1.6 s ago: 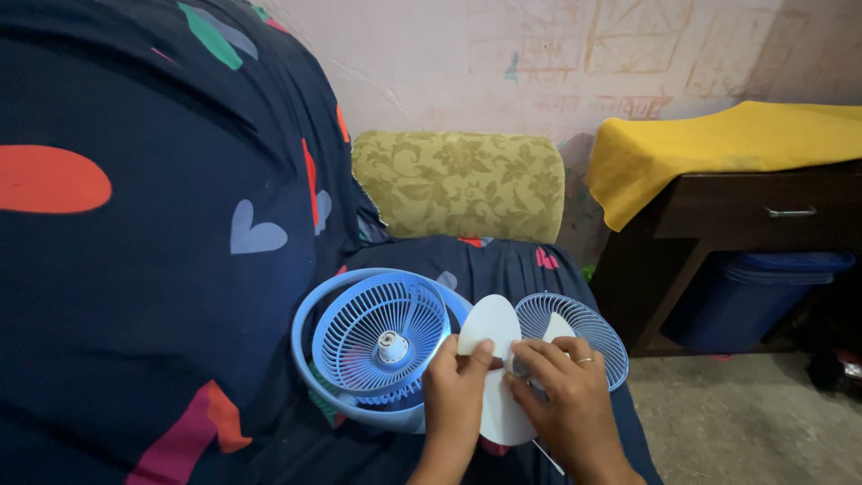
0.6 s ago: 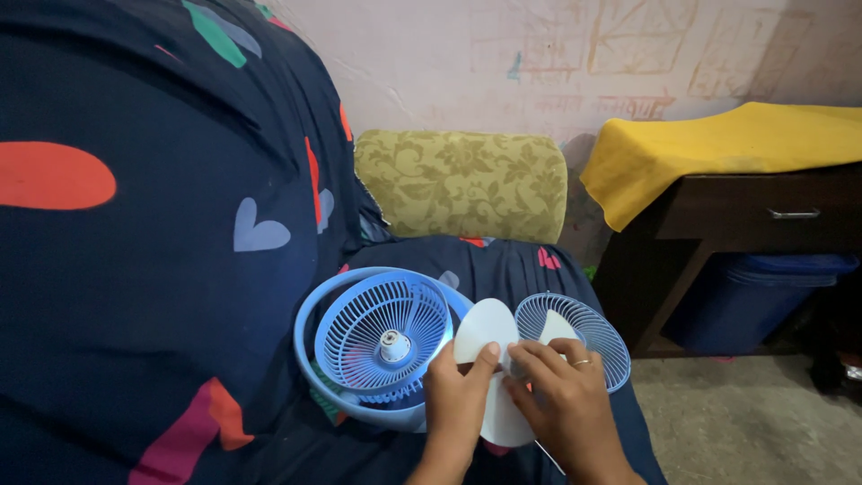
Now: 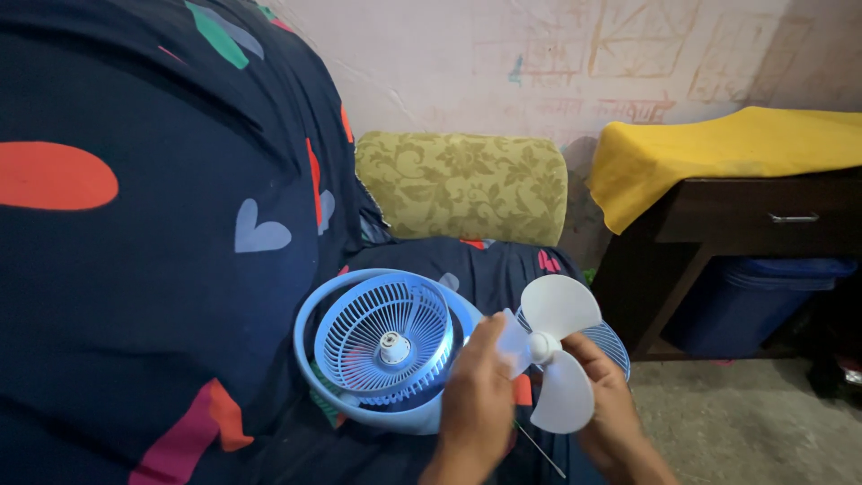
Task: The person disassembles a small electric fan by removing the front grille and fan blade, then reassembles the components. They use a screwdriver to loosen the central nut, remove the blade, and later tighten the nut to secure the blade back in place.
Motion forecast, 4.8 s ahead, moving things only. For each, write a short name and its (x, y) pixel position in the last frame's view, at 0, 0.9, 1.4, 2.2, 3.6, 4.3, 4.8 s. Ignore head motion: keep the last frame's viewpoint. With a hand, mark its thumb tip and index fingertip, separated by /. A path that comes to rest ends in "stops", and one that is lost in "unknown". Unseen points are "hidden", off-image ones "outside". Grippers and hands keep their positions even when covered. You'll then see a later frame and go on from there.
white three-bladed fan propeller: (547, 350) (550, 356) (543, 361) stops
left hand: (509, 359)/(499, 321) (546, 390)/(550, 345) (536, 381)/(542, 372) (531, 377)/(528, 356) (523, 382)/(528, 367) (526, 383)/(529, 364) (533, 380)/(534, 346)
right hand: (555, 362)/(547, 331) (569, 354)/(548, 340) (555, 354)/(535, 346) (551, 353)/(529, 347) (542, 365)/(522, 352) (544, 366)/(524, 352) (560, 356)/(542, 354)

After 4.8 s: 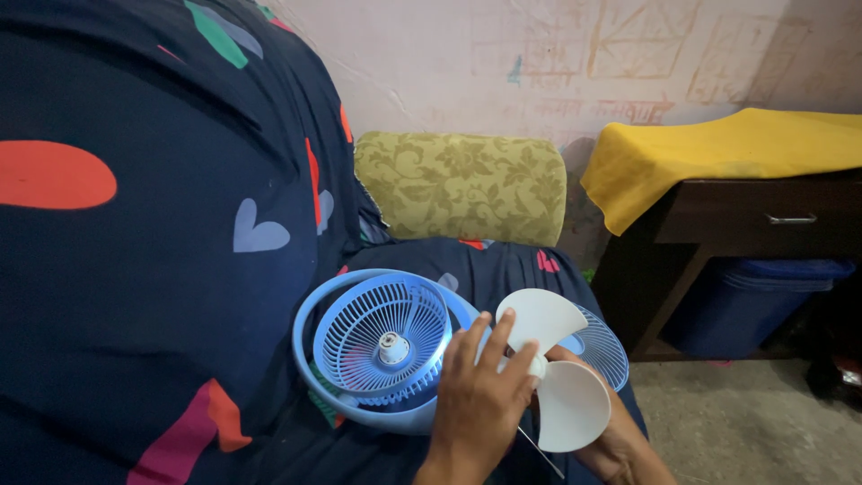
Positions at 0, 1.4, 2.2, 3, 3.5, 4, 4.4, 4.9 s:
white three-bladed fan propeller: (541, 366) (559, 360) (529, 365) (561, 389) stops
blue fan body with rear grille: (389, 350) (389, 350) (389, 350) (389, 350) (392, 350) (446, 318) (459, 322) (470, 321)
left hand: (533, 382)/(534, 349) (574, 418)/(544, 335) (535, 379)/(524, 367) (396, 340)/(347, 312) (355, 377)/(293, 363) (386, 344)/(353, 282) (400, 351)/(374, 288) (425, 354)/(399, 294)
right hand: (560, 358)/(541, 356) (573, 370)/(548, 358) (543, 368)/(538, 358) (546, 374)/(539, 374) (540, 372)/(533, 375) (539, 360)/(530, 357) (488, 346)/(490, 337) (472, 340)/(475, 335)

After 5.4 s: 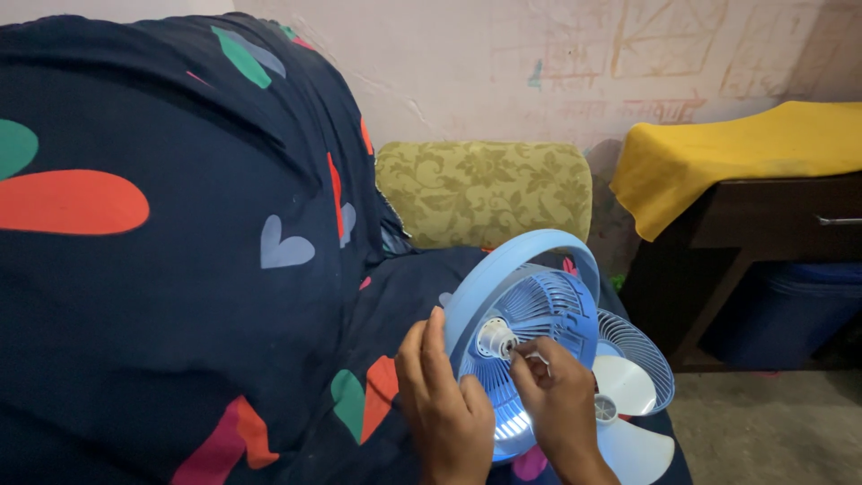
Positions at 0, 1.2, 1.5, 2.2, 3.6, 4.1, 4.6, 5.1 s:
blue fan body with rear grille: (516, 342) (516, 344) (516, 345) (542, 342) (527, 348) (516, 347) stops
left hand: (455, 372)/(432, 312) (453, 372)/(432, 311) (450, 369)/(433, 309) (472, 377)/(464, 317) (462, 373)/(448, 314) (457, 376)/(435, 312) (455, 371)/(436, 311) (457, 365)/(436, 311)
right hand: (513, 359)/(516, 356) (514, 360)/(518, 356) (516, 359)/(520, 356) (516, 336)/(527, 337) (494, 342)/(505, 318) (490, 360)/(477, 338) (489, 349)/(482, 326) (489, 346)/(509, 325)

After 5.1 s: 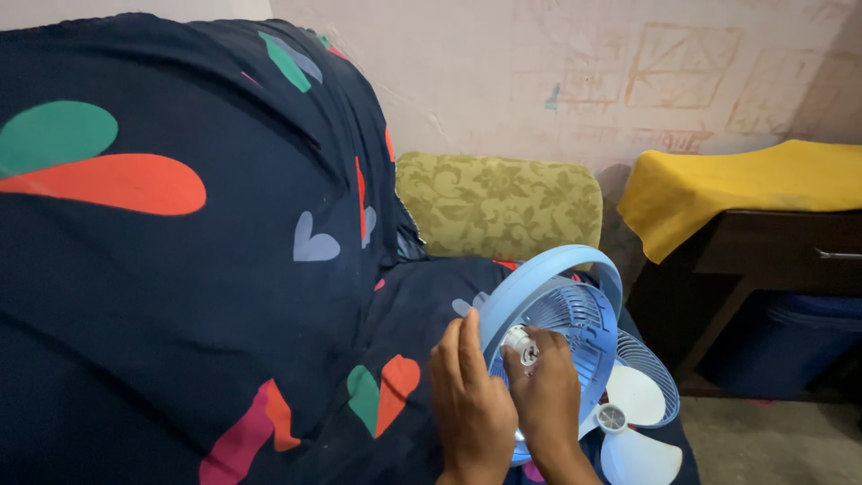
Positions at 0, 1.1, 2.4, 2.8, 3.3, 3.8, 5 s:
blue fan body with rear grille: (541, 350) (541, 349) (525, 348) (519, 350) (481, 345) (483, 354) (487, 354)
green-handled screwdriver: hidden hidden hidden hidden (566, 454) (553, 447) (588, 367)
left hand: (482, 365)/(468, 312) (475, 365)/(463, 308) (461, 368)/(440, 311) (458, 366)/(434, 313) (423, 344)/(399, 325) (425, 342)/(405, 321) (432, 341)/(411, 323)
right hand: (509, 351)/(528, 333) (515, 362)/(540, 334) (523, 369)/(522, 362) (523, 388)/(529, 388) (583, 441)/(590, 441) (545, 460)/(551, 443) (578, 367)/(578, 353)

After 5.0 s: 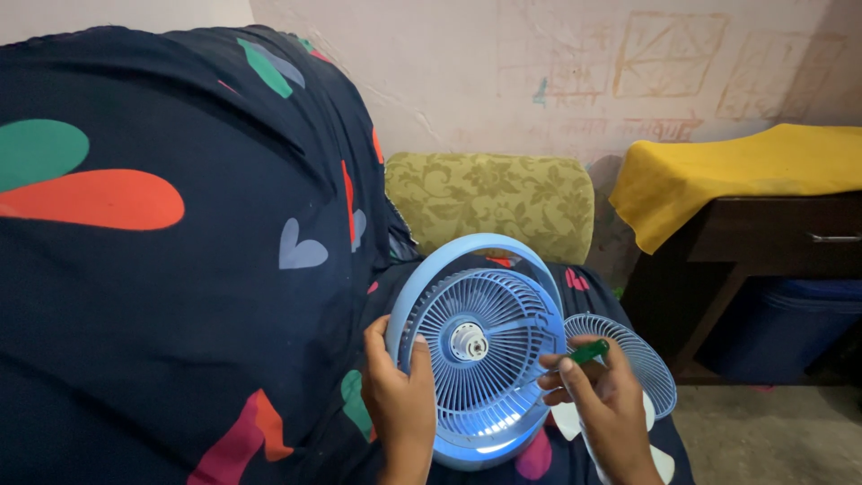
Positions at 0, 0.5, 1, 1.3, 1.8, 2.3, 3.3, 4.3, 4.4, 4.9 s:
green-handled screwdriver: (575, 357) (551, 356) (537, 359) (532, 363) (532, 362) (527, 365) stops
right hand: (565, 357)/(566, 343) (556, 363)/(562, 345) (545, 374)/(546, 347) (534, 381)/(539, 355) (534, 380)/(541, 353) (530, 383)/(538, 356) (518, 388)/(533, 367) stops

